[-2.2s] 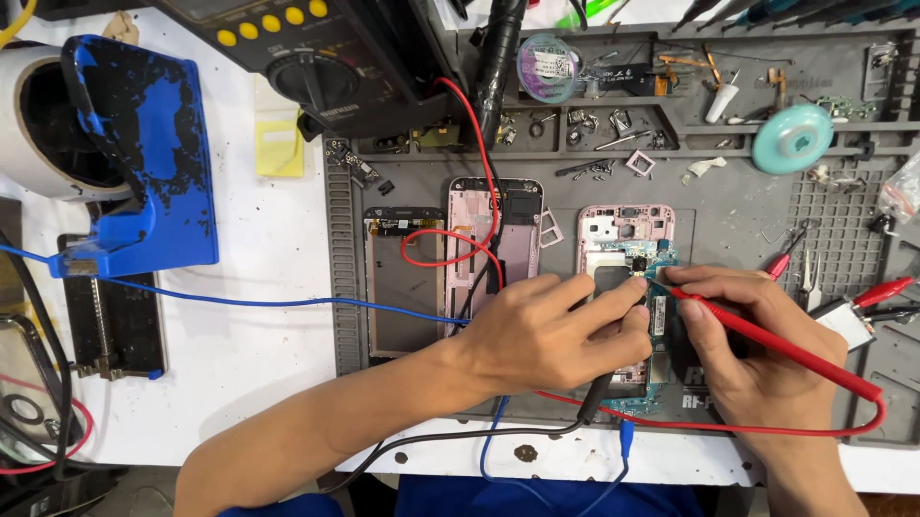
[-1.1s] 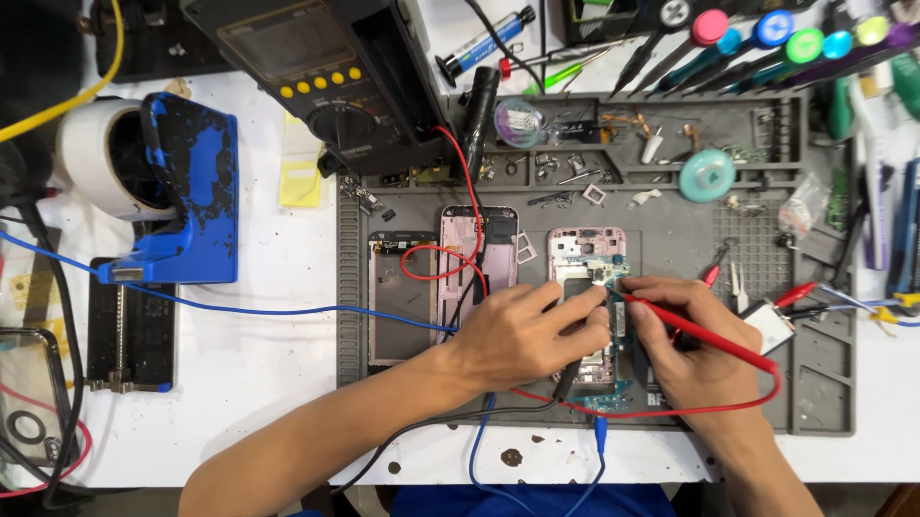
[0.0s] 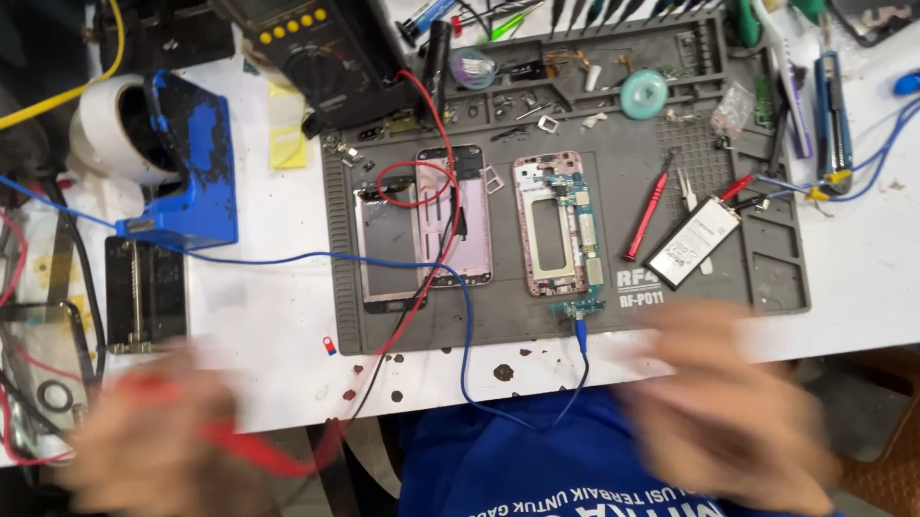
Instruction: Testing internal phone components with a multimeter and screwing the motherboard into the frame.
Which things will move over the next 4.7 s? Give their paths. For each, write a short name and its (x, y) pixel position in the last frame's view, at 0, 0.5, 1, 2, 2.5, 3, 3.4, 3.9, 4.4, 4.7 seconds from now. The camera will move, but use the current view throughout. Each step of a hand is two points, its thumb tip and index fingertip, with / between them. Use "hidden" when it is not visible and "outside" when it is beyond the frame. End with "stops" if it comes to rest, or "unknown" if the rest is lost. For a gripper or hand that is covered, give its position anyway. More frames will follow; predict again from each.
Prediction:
red multimeter probe: (230, 438) (103, 347) (165, 308) stops
black multimeter probe: hidden (99, 371) hidden hidden hidden hidden hidden (169, 334) stops
teal phone motherboard: (586, 237) (586, 237) (586, 237) (617, 233) (624, 245) (573, 243) (581, 247) (566, 231) (611, 244) (626, 252)
blue USB cable: (581, 335) (581, 335) (581, 335) (598, 322) (595, 333) (583, 334) (586, 341) (580, 304) (583, 352) (583, 352)
left hand: (164, 336)/(135, 381) (85, 304)/(80, 305) (159, 292)/(191, 297) (580, 301)/(582, 303) (580, 313)/(595, 307) (583, 307)/(581, 315) (579, 310)/(577, 325) (549, 304)/(546, 309) (564, 316)/(564, 301) (583, 337)/(587, 307)

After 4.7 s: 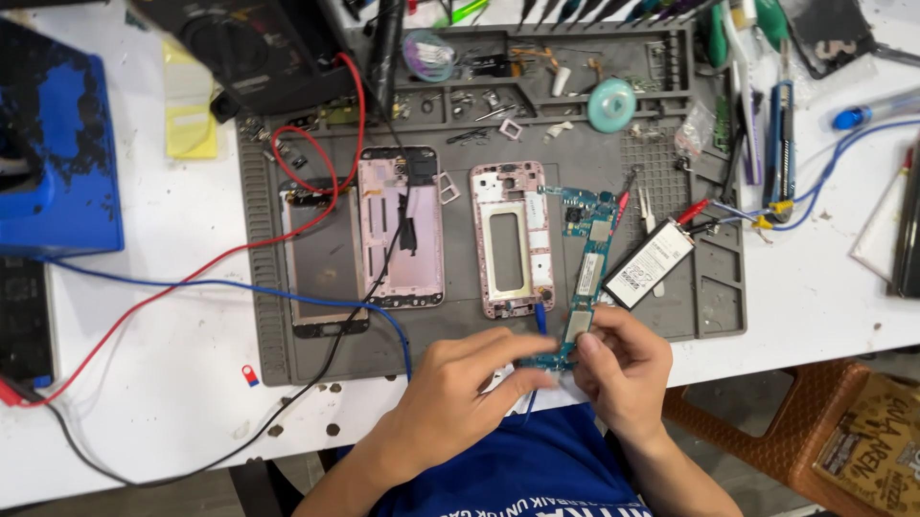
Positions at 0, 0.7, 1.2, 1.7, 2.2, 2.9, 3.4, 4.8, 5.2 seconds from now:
red multimeter probe: (7, 392) (7, 392) (7, 392) (7, 392) (7, 392) (7, 392) (7, 392) (386, 418) (428, 443)
black multimeter probe: (24, 391) hidden hidden hidden hidden hidden hidden hidden (449, 418)
teal phone motherboard: (589, 276) (605, 264) (521, 273) (519, 273) (525, 274) (527, 271) (516, 267) stops
dark grey multimeter: (259, 40) (259, 40) (259, 40) (243, 42) outside outside (254, 36) stops
left hand: (547, 378)/(554, 345) (546, 420)/(505, 405) (345, 357)/(318, 338) (232, 78)/(190, 76) (244, 56)/(213, 70) (188, 61)/(206, 73) (142, 142)/(108, 157) (434, 398)/(443, 372) (433, 438)/(467, 432)
right hand: (587, 336)/(577, 324) (594, 323)/(596, 303) (534, 329)/(547, 293) (541, 313)/(536, 313) (546, 315)/(537, 310) (540, 315)/(533, 309) (558, 310)/(551, 306) (462, 399)/(459, 386) (497, 406)/(496, 383)

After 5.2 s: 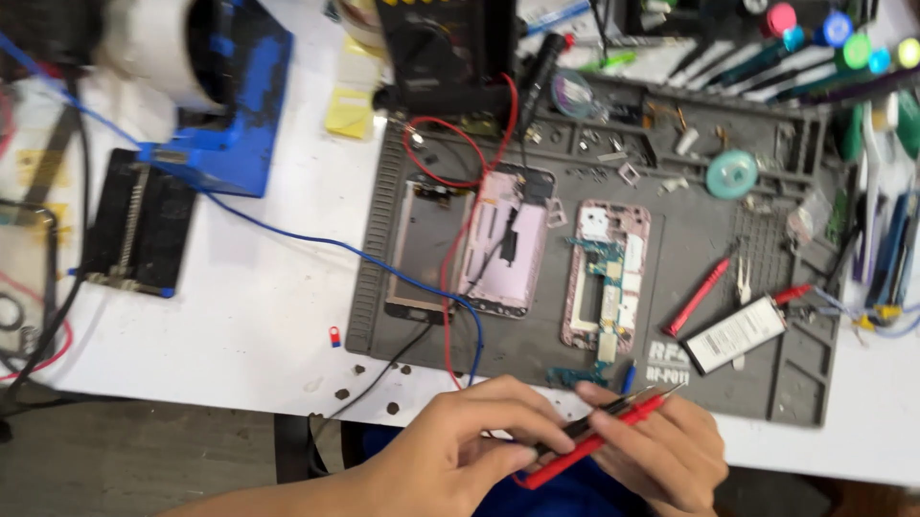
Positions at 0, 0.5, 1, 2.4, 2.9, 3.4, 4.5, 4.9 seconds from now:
red multimeter probe: (597, 439) (640, 441) (671, 420) hidden hidden hidden (589, 457) (654, 473)
black multimeter probe: (582, 427) (590, 388) (556, 375) hidden hidden hidden (541, 424) (593, 423)
left hand: (531, 445)/(568, 448) (605, 446)/(567, 419) (580, 383)/(581, 356) unknown
right hand: (594, 433)/(594, 410) (613, 466)/(639, 423) (665, 397)/(653, 370) (625, 379)/(590, 358) (617, 398)/(586, 378) (618, 395)/(587, 371) (572, 401)/(576, 345) (641, 428)/(624, 385)

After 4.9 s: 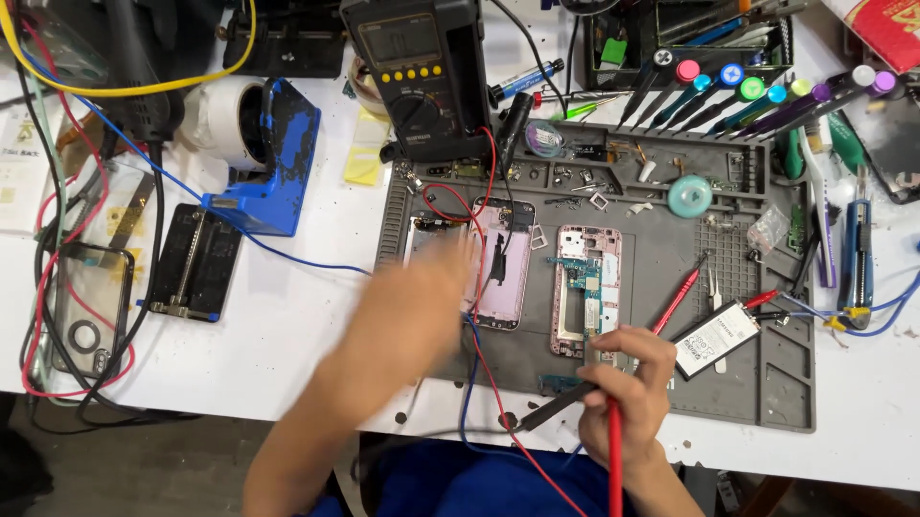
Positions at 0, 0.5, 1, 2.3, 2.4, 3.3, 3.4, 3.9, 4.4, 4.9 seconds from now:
red multimeter probe: (615, 448) (599, 430) (600, 423) (739, 434) (655, 467) outside outside outside (442, 515) outside
black multimeter probe: (558, 404) (539, 392) (541, 389) (689, 332) (649, 355) outside outside outside (349, 487) (333, 419)
dark grey multimeter: (424, 83) (418, 80) (421, 78) (329, 104) (319, 107) (356, 148) (356, 183) (302, 190) (346, 167) (333, 171)
left hand: (436, 293)/(467, 260) (423, 115)/(396, 126) (415, 110)/(401, 126) unknown
right hand: (595, 402)/(586, 371) (580, 393)/(568, 368) (581, 391)/(568, 368) (691, 361)/(674, 363) (616, 412)/(598, 399) (360, 476)/(361, 492) (357, 480)/(361, 494) (379, 466)/(387, 475) (402, 439)/(388, 439) (361, 400)/(334, 367)

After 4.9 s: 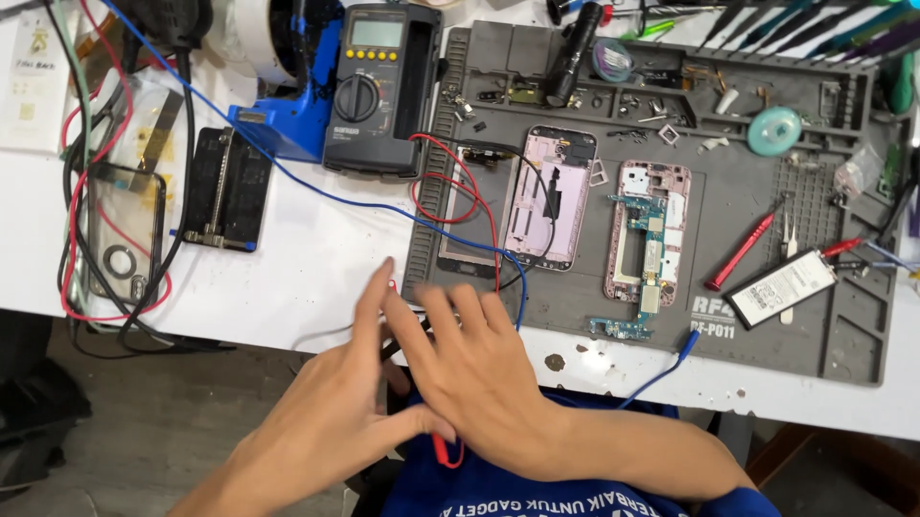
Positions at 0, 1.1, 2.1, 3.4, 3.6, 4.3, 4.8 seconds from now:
teal phone motherboard: (653, 260) (653, 260) (654, 253) (688, 278) (689, 280) (669, 283) (656, 286)
left hand: (446, 429)/(391, 265) (259, 359)/(265, 300) (634, 318)/(610, 303) (627, 327)/(617, 317) (629, 327)/(620, 311) (697, 299)/(691, 246) (673, 310)/(669, 256)
right hand: (420, 329)/(393, 294) (848, 273)/(850, 258) (756, 258)/(740, 255) (693, 275)/(660, 268) (694, 280)/(659, 264) (683, 313)/(641, 324) (658, 323)/(643, 334)

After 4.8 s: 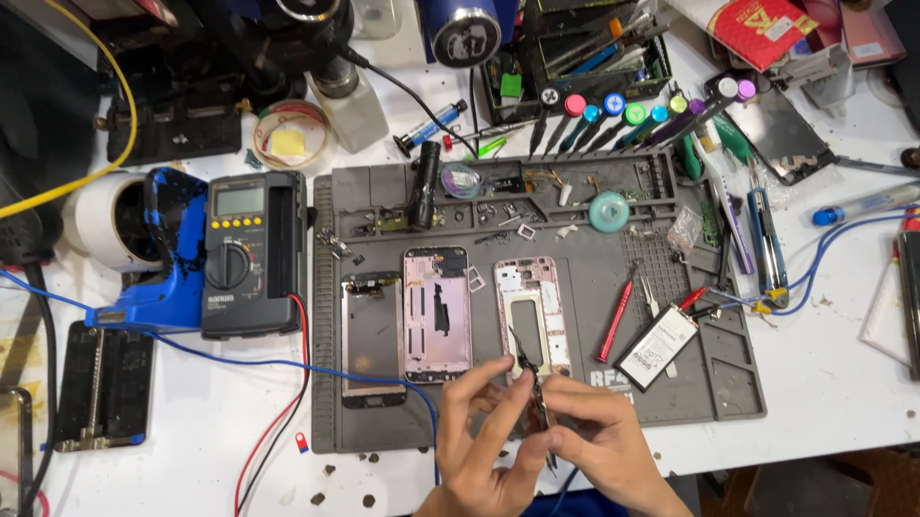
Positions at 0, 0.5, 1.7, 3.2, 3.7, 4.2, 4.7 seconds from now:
teal phone motherboard: (535, 395) (542, 378) (519, 365) (566, 315) (574, 312) (567, 318) (605, 317)
left hand: (538, 434)/(528, 375) (515, 398)/(526, 374) (499, 367)/(500, 369) (537, 392)/(541, 367) (528, 376)/(540, 362) (525, 378)/(530, 365) (524, 381)/(524, 364)
right hand: (544, 433)/(544, 436) (530, 427)/(537, 391) (515, 420)/(527, 351) (567, 351)/(581, 298) (571, 353)/(592, 279) (563, 354)/(575, 287) (599, 345)/(622, 274)

